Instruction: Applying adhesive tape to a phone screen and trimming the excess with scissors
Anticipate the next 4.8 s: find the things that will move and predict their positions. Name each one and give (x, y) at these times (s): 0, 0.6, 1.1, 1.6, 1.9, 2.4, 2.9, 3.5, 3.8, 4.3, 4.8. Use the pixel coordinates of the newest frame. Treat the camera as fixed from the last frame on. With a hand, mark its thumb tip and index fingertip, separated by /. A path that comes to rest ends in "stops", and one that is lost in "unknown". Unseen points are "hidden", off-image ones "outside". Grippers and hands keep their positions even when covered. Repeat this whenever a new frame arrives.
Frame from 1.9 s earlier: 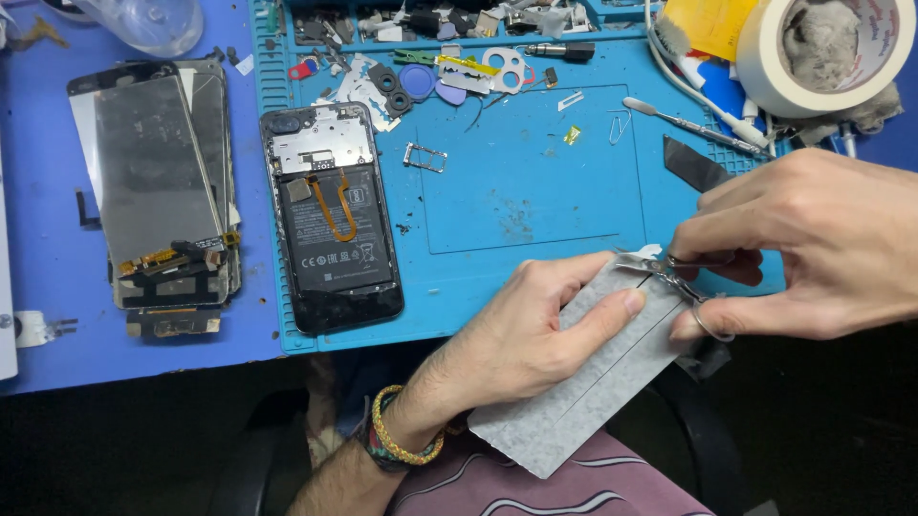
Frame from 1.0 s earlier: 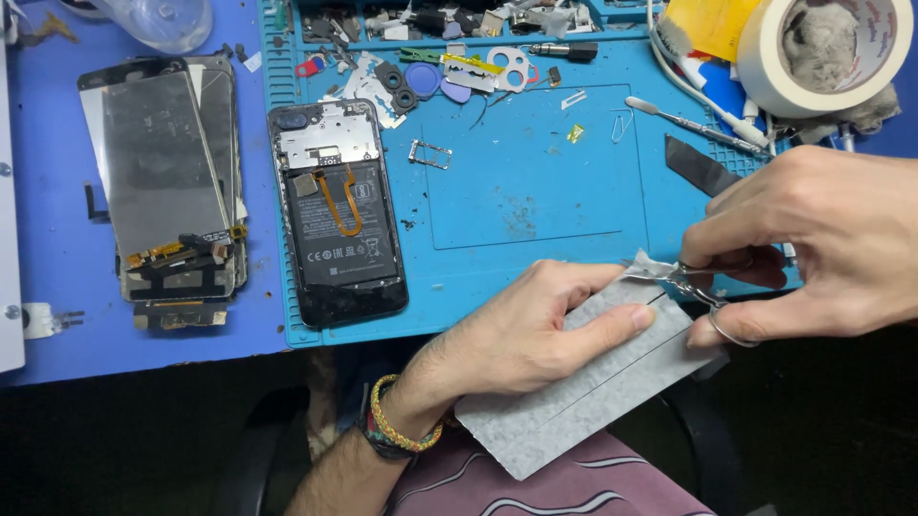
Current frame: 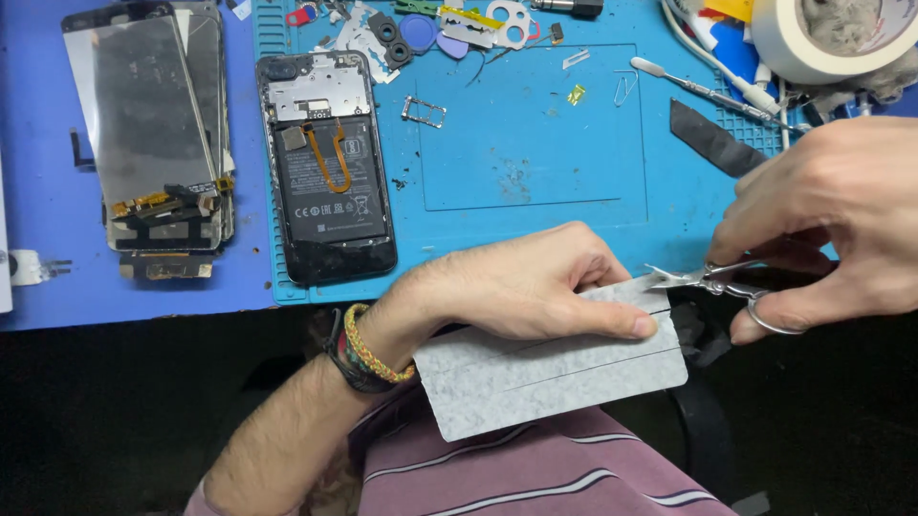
tape-covered phone screen: (551, 358) (547, 362) (552, 366) (566, 367) (593, 367) (558, 344) (619, 311) (626, 306) (622, 313) (628, 314) (620, 286)
small metal scissors: (714, 284) (711, 288) (707, 300) (740, 194) (701, 190) stops
small tape offcut: (667, 277) (666, 275) (665, 281) (711, 169) (671, 191) (674, 188) (702, 172) (779, 265) (815, 342) hidden hidden
left hand: (659, 327)/(571, 308) (660, 350)/(584, 335) (666, 355)/(581, 323) (671, 350)/(587, 336) (673, 305)/(629, 332) (566, 244)/(574, 261) (630, 221)/(638, 235) (642, 227)/(650, 239) (646, 236)/(647, 252) (658, 234)/(651, 250) (629, 199)/(633, 209)
right hand: (732, 334)/(734, 293) (735, 340)/(724, 300) (721, 353)/(716, 308) (733, 256)/(739, 205) (736, 215)/(707, 163) (681, 218)/(690, 146) (693, 173)/(700, 153) (770, 253)/(798, 243) (833, 339)/(838, 355) (709, 381)/(722, 380) (712, 364)/(727, 364)

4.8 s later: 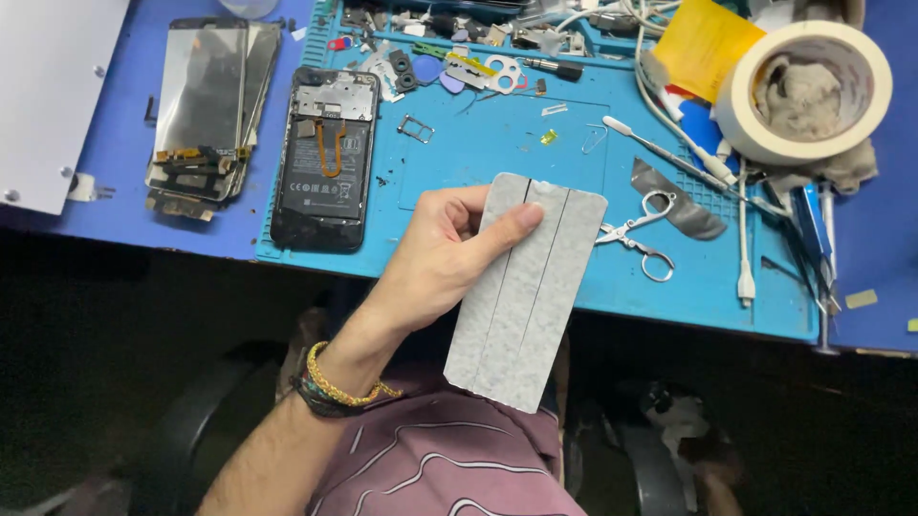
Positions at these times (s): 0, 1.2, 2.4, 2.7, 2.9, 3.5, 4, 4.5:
tape-covered phone screen: (524, 291) (528, 277) (488, 256) (478, 263) (476, 267) (486, 264) (483, 260) (496, 256)
flat metal pry tool with holes: (501, 73) (501, 73) (511, 82) (517, 90) (519, 81) (525, 55) (578, 166) (599, 282)
razor blade with yellow tape: (469, 70) (469, 70) (469, 70) (469, 70) (472, 73) (486, 53) (503, 55) (503, 55)
left hand: (535, 211)/(548, 228) (491, 190)/(530, 199) (482, 290)/(496, 284) (470, 293)/(487, 288) (468, 296)/(486, 290) (481, 292)/(495, 287) (471, 289)/(494, 283) (480, 287)/(496, 283)
right hand: (706, 469)/(723, 474) (583, 293)/(588, 263) (508, 87)/(507, 67) (519, 89)/(520, 83) (533, 82)/(523, 89) (534, 58)/(518, 34) (556, 153)/(547, 152) (585, 280)/(580, 268)

